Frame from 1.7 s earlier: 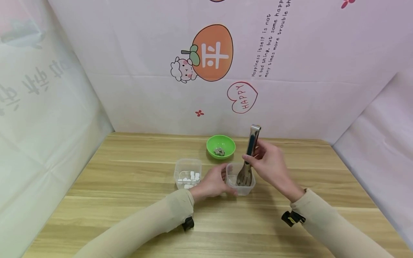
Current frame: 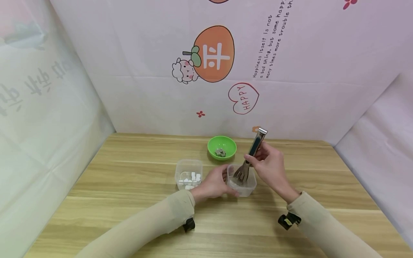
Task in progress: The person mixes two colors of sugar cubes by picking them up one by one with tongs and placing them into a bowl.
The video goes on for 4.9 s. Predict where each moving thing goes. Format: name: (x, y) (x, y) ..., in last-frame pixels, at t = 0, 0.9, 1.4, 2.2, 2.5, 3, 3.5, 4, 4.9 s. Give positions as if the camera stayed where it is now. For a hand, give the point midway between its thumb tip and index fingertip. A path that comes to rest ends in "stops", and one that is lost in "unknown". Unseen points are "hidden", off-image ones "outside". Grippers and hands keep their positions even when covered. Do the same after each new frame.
metal tongs with dark teal handle: (252, 155) (260, 148) (264, 137) (251, 122) (246, 122) (245, 122) (250, 125) (259, 134) (258, 152)
brown sugar cube: hidden (241, 175) (240, 164) (232, 148) (229, 147) (225, 152) hidden hidden hidden
right hand: (252, 155) (262, 146) (266, 134) (253, 118) (248, 118) (247, 120) (252, 122) (259, 131) (258, 152)

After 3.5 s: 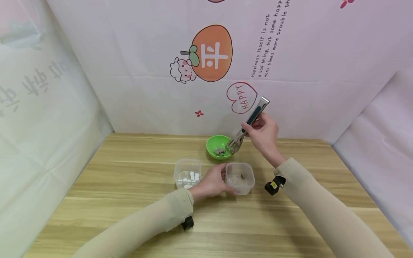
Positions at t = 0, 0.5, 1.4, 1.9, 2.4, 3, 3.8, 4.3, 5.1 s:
metal tongs with dark teal handle: (248, 125) (257, 133) (256, 151) (252, 155) (247, 156) (250, 155) (249, 152) (251, 153) (259, 145)
right hand: (250, 121) (257, 131) (256, 151) (252, 156) (247, 159) (249, 155) (249, 152) (250, 152) (260, 143)

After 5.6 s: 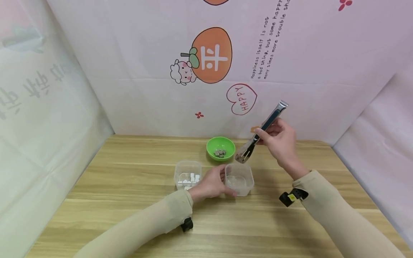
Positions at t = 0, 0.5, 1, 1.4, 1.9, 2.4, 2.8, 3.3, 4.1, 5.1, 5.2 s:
metal tongs with dark teal handle: (261, 131) (249, 122) (241, 123) (243, 123) (257, 130) (255, 149) (250, 156) stops
brown sugar cube: (239, 158) (231, 148) (227, 148) (224, 154) hidden hidden hidden hidden hidden hidden hidden
right hand: (263, 128) (250, 117) (242, 121) (245, 121) (257, 126) (255, 146) (250, 157) (247, 159) (248, 156) stops

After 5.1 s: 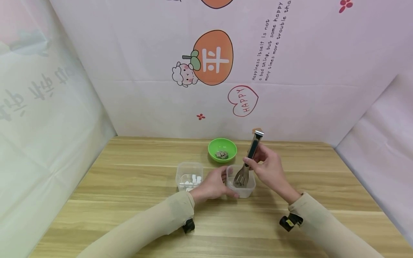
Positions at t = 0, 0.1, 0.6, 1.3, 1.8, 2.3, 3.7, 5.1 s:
metal tongs with dark teal handle: (250, 157) (250, 157) (257, 149) (254, 129) (240, 124) (236, 128) (253, 138) (244, 156)
brown sugar cube: (239, 183) (239, 182) (240, 176) (234, 156) (224, 150) (221, 153) hidden hidden
right hand: (250, 157) (250, 156) (258, 146) (255, 124) (243, 119) (238, 123) (253, 134) (246, 155)

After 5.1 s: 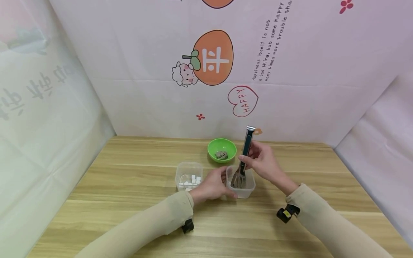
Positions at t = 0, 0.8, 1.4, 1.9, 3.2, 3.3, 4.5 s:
metal tongs with dark teal handle: (244, 156) (245, 156) (250, 151) (249, 153) (255, 133) (254, 130) (241, 122)
brown sugar cube: hidden hidden hidden (238, 181) (236, 161) (236, 157) (222, 153)
right hand: (245, 156) (247, 156) (252, 149) (251, 152) (255, 129) (254, 126) (243, 119)

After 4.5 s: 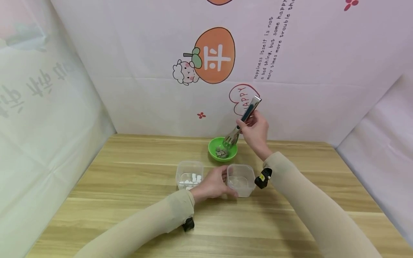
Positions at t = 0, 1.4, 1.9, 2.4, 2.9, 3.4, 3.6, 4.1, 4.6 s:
metal tongs with dark teal handle: (243, 121) (288, 161) (292, 181) (298, 197) (303, 204) (305, 210) stops
clear plastic container for brown sugar cubes: (241, 181) (241, 181) (241, 181) (243, 181) (248, 182) (252, 182) (254, 183) (256, 183) (257, 183)
left hand: (240, 181) (239, 182) (239, 182) (241, 182) (246, 183) (250, 184) (251, 184) (254, 184) (253, 181)
right hand: (244, 118) (289, 157) (292, 177) (299, 191) (303, 197) (307, 202) stops

